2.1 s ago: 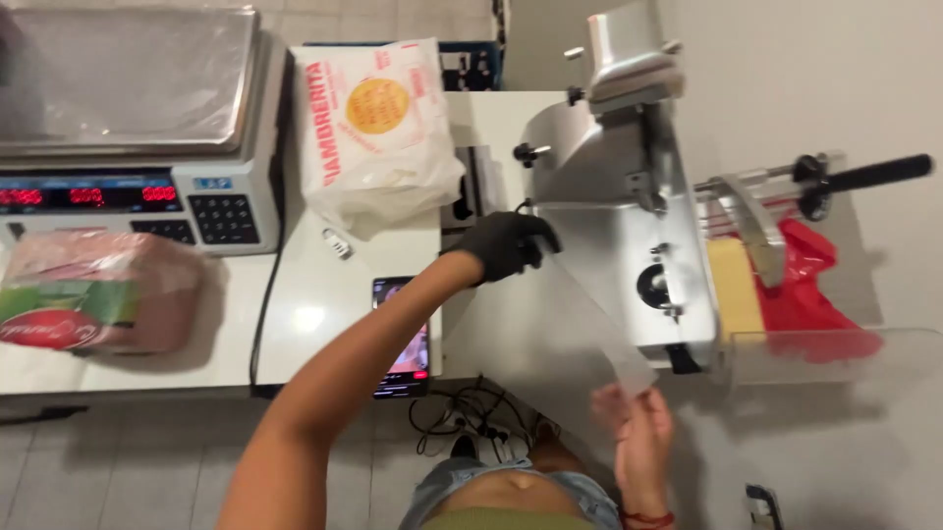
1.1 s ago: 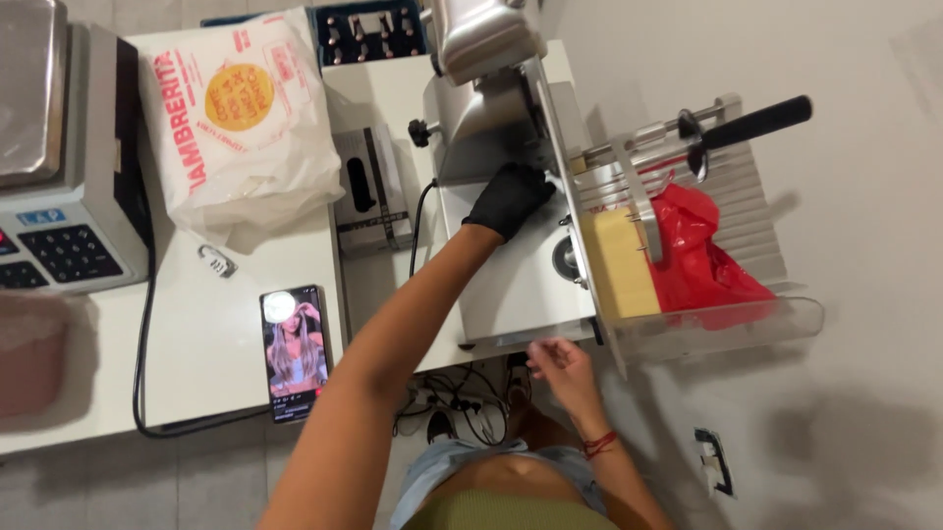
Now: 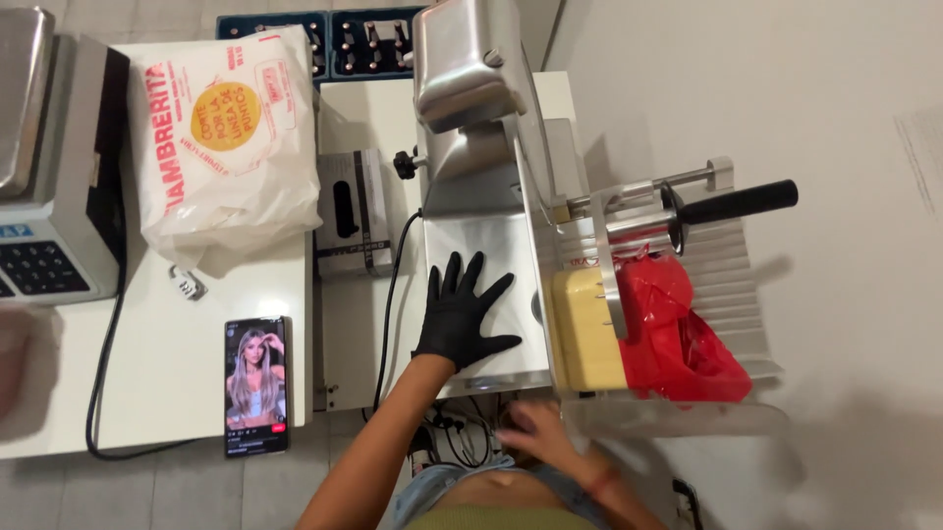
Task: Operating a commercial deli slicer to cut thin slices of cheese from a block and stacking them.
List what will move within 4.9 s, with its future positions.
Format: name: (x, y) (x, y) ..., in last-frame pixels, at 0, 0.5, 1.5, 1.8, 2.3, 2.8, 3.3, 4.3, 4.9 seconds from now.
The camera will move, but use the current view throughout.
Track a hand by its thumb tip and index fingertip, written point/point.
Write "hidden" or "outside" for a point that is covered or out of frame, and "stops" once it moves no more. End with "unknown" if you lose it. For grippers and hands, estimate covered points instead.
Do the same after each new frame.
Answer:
cheese block in red wrapper: (637, 330) (637, 330) (648, 240) (648, 203) (626, 160) (601, 154) (636, 311) (618, 212) (603, 138)
slicer carriage with black handle: (660, 258) (660, 258) (676, 172) (666, 144) (635, 107) (613, 98) (656, 238) (644, 146) (616, 83)
cheese slice: hidden hidden (543, 214) (529, 206) (510, 233) (480, 271) (484, 259) (440, 264) (440, 264)
cheese slice: hidden hidden hidden hidden hidden hidden hidden (544, 209) (505, 231)
left hand: (516, 338)/(511, 276) (493, 304)/(498, 283) (524, 247)/(514, 207) (530, 219)/(507, 182) (490, 242)/(492, 229) (482, 246)/(476, 271) (486, 277)/(479, 248) (537, 222)/(518, 181) (488, 236)/(491, 227)
right hand: (497, 435)/(507, 415) (730, 417)/(729, 312) (698, 313)/(707, 281) (692, 280)/(701, 249) (636, 227)/(671, 180) (622, 215)/(634, 134) (672, 359)/(673, 301) (642, 285)/(677, 223) (611, 196)/(641, 122)

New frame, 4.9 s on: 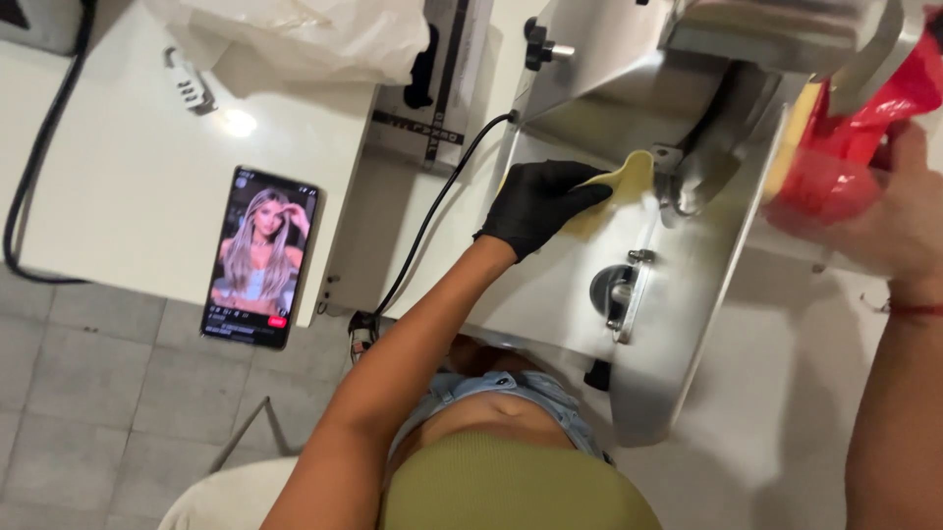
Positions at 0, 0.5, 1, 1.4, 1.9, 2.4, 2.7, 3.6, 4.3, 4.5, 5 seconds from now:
cheese block in red wrapper: (843, 147) (805, 229) (724, 373) (774, 279) (822, 180) (813, 190) (775, 291) (788, 248) (834, 146) (817, 194) (726, 379)
slicer carriage with black handle: (877, 74) (858, 161) (780, 310) (836, 206) (876, 106) (883, 113) (838, 217) (849, 172) (891, 76) (880, 124) (784, 312)
cheese slice: (616, 188) (541, 277) (543, 287) (543, 287) (543, 287) (543, 287) (543, 287) (543, 287) (543, 287) (543, 287) hidden
cheese slice: hidden hidden hidden (684, 200) (657, 184) (597, 229) (553, 210) (536, 192) stops
cheese slice: hidden hidden hidden hidden hidden hidden hidden (685, 183) (616, 195) (601, 283) (540, 288)
left hand: (604, 191)/(606, 179) (523, 241)/(510, 221) (571, 248)/(577, 230) (651, 206)/(659, 161) (630, 183)/(628, 165) (631, 192)/(621, 189) (536, 160)/(513, 148) (664, 199)/(672, 142) (598, 180)/(591, 183) (604, 245)/(602, 233) (507, 247)/(497, 229)
right hand: (774, 211)/(864, 138) (753, 302)/(824, 233) (724, 442)/(757, 368) (776, 340)/(812, 272) (763, 249)/(837, 196) (772, 269)/(838, 182) (743, 359)/(799, 283) (743, 321)/(810, 264) (781, 222)/(860, 126) (763, 273)/(849, 171) (729, 443)/(769, 376)

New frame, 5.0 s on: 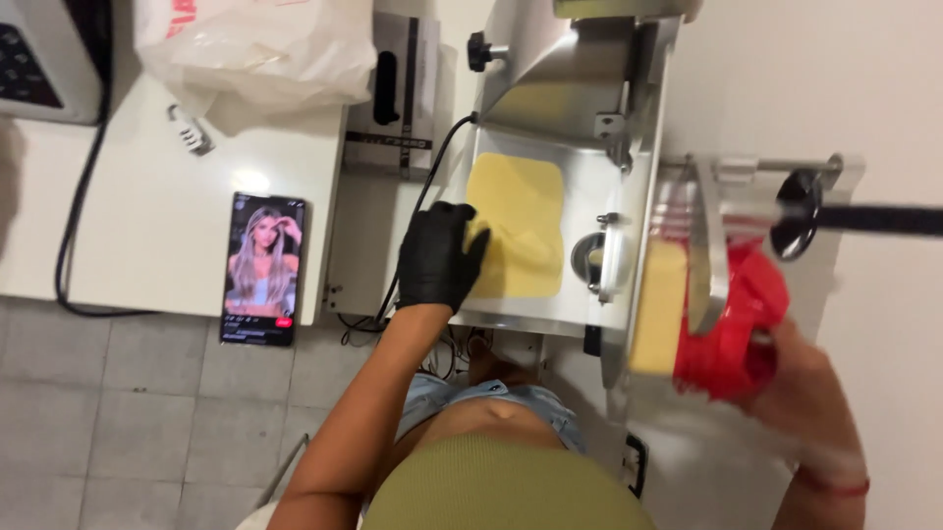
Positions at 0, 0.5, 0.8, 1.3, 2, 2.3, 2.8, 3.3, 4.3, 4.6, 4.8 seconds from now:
cheese block in red wrapper: (707, 317) (712, 308) (715, 307) (736, 245) (748, 120) (755, 76) (723, 232) (710, 311) (723, 266) (736, 212) (746, 177)
slicer carriage with black handle: (748, 243) (755, 236) (757, 236) (774, 169) (784, 39) (778, 1) (768, 155) (749, 237) (760, 191) (776, 133) (787, 93)
cheese slice: hidden hidden hidden hidden (607, 142) (552, 158) (522, 185) (505, 171) (507, 178) stops
left hand: (484, 228)/(473, 214) (510, 269)/(510, 258) (500, 250)/(540, 200) (581, 170)/(589, 136) (586, 146)/(590, 127) (563, 163)/(555, 144) (486, 152)/(480, 116) (510, 210)/(535, 194) (579, 206)/(585, 165) (612, 174)/(609, 112) (618, 153)/(611, 103)
right hand: (721, 378)/(746, 306) (712, 373)/(737, 315) (716, 374)/(738, 316) (726, 313)/(750, 261) (708, 186)/(768, 129) (709, 151)/(769, 63) (702, 302)/(751, 210) (709, 375)/(736, 304) (701, 319)/(724, 250) (715, 275)/(724, 223) (723, 248)/(752, 160)

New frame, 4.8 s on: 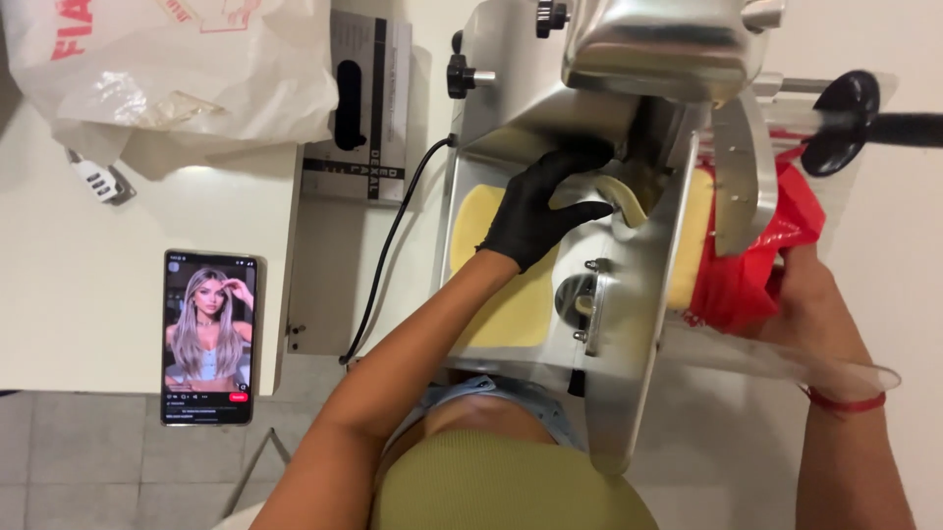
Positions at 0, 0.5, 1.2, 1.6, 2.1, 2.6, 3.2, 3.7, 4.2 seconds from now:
cheese block in red wrapper: (740, 247) (758, 157) (721, 327) (694, 359) (730, 252) (756, 156) (730, 291) (694, 369) (725, 276)
slicer carriage with black handle: (788, 165) (795, 87) (768, 257) (738, 288) (774, 170) (807, 77) (785, 223) (740, 296) (771, 195)
cheese slice: (622, 197) (563, 220) (506, 324) stops
cheese slice: hidden hidden hidden hidden (618, 196) (578, 202) (516, 224) (526, 220) (483, 226)
left hand: (607, 209)/(602, 154) (539, 216)/(543, 203) (466, 278)/(450, 248) (546, 255)/(550, 224) (612, 213)/(617, 151) (552, 213)/(551, 200) (498, 187)/(473, 180) (557, 231)/(554, 199) (602, 213)/(612, 166)
right hand: (711, 319)/(746, 230) (705, 228)/(776, 124) (689, 405)/(740, 300) (692, 428)/(722, 363) (720, 305)/(756, 245) (710, 235)/(782, 124) (702, 375)/(754, 275) (693, 430)/(713, 383) (708, 338)/(747, 257)

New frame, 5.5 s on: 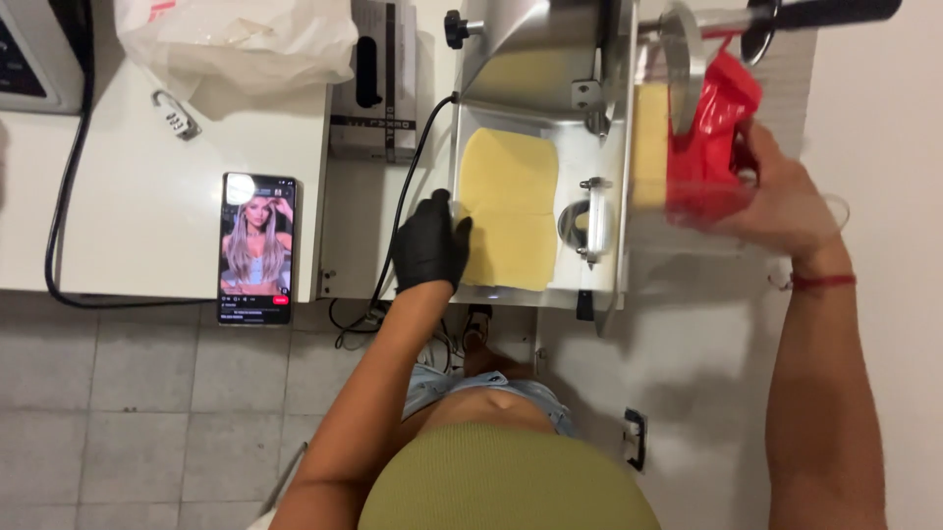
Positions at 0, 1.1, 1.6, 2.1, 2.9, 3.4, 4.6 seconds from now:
cheese block in red wrapper: (695, 147) (697, 194) (700, 92) (697, 40) (679, 267) (689, 210) (696, 65)
slicer carriage with black handle: (725, 74) (725, 114) (725, 15) outside (709, 195) (717, 135) outside
cheese slice: hidden hidden (586, 111) (531, 157) (504, 155) (489, 148) (489, 148)
left hand: (466, 220)/(447, 207) (570, 149)/(573, 118) (575, 114)/(577, 91) (538, 141)/(527, 116) (526, 220)/(529, 174) (533, 151)/(538, 133) (552, 186)/(549, 169)
right hand: (679, 220)/(712, 126) (689, 259)/(721, 190) (669, 160)/(716, 103) (673, 120)/(715, 33) (683, 332)/(706, 275) (686, 276)/(703, 228) (676, 149)/(703, 54)

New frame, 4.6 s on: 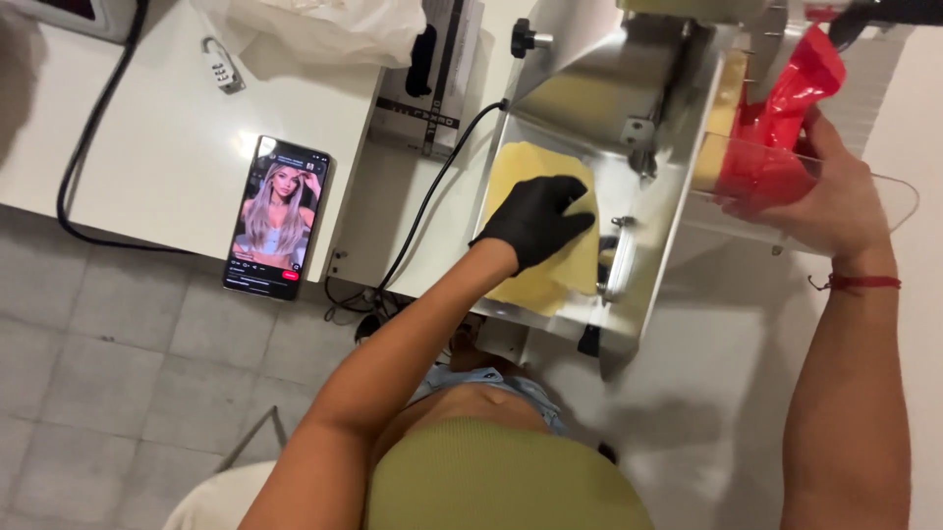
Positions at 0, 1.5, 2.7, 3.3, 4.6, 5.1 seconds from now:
cheese block in red wrapper: (763, 130) (751, 176) (714, 296) (734, 252) (751, 188) (702, 332)
slicer carriage with black handle: (807, 62) (800, 101) (760, 222) (775, 177) (794, 121) (744, 262)
cheese slice: (575, 253) (526, 267) (526, 267) (526, 267) hidden hidden
cheese slice: hidden (648, 138) (545, 192) (538, 170) stops
left hand: (588, 216)/(587, 197) (639, 151)/(644, 105) (509, 159)/(496, 150) (627, 165)/(637, 133) (498, 232)/(479, 220) (558, 206)/(556, 183)
right hand: (723, 209)/(771, 120) (717, 246)/(758, 185) (697, 361)/(729, 298) (710, 316)/(745, 282) (715, 260)/(762, 175) (686, 397)/(721, 340)

